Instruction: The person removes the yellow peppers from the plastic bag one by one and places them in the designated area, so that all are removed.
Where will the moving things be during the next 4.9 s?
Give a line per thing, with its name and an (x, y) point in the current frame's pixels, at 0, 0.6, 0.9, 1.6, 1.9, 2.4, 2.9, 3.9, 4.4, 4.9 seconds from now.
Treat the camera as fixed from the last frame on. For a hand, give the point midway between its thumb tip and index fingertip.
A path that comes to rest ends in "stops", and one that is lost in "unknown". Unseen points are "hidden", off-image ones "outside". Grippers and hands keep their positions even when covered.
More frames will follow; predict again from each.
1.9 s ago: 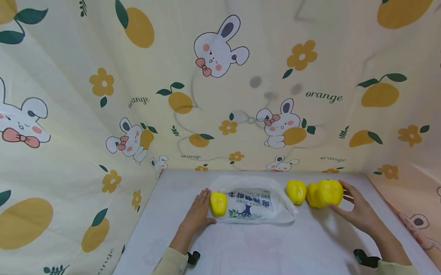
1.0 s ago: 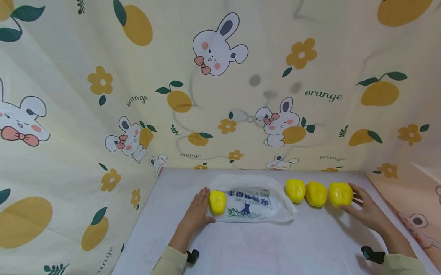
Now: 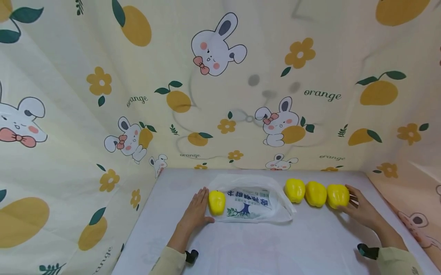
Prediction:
right hand: (345, 194) (344, 194) (344, 194) (339, 190) (331, 190) (309, 190) (288, 192) (254, 200) (243, 202) (234, 202)

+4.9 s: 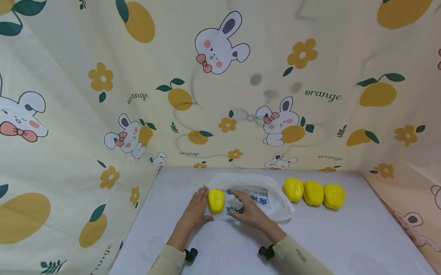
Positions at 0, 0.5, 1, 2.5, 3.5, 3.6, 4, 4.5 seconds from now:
yellow bell pepper: (216, 201) (216, 201) (216, 201) (220, 200) (231, 199) (233, 199) (244, 197) (258, 194)
right hand: (234, 201) (228, 201) (225, 201) (226, 200) (239, 200) (241, 199) (252, 198) (265, 197)

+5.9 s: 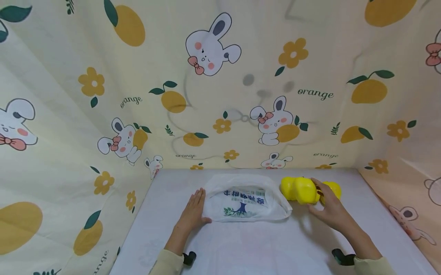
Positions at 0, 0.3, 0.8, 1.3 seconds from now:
yellow bell pepper: (305, 190) (315, 190) (333, 188) (347, 187)
right hand: (312, 193) (325, 192) (343, 191) (354, 189)

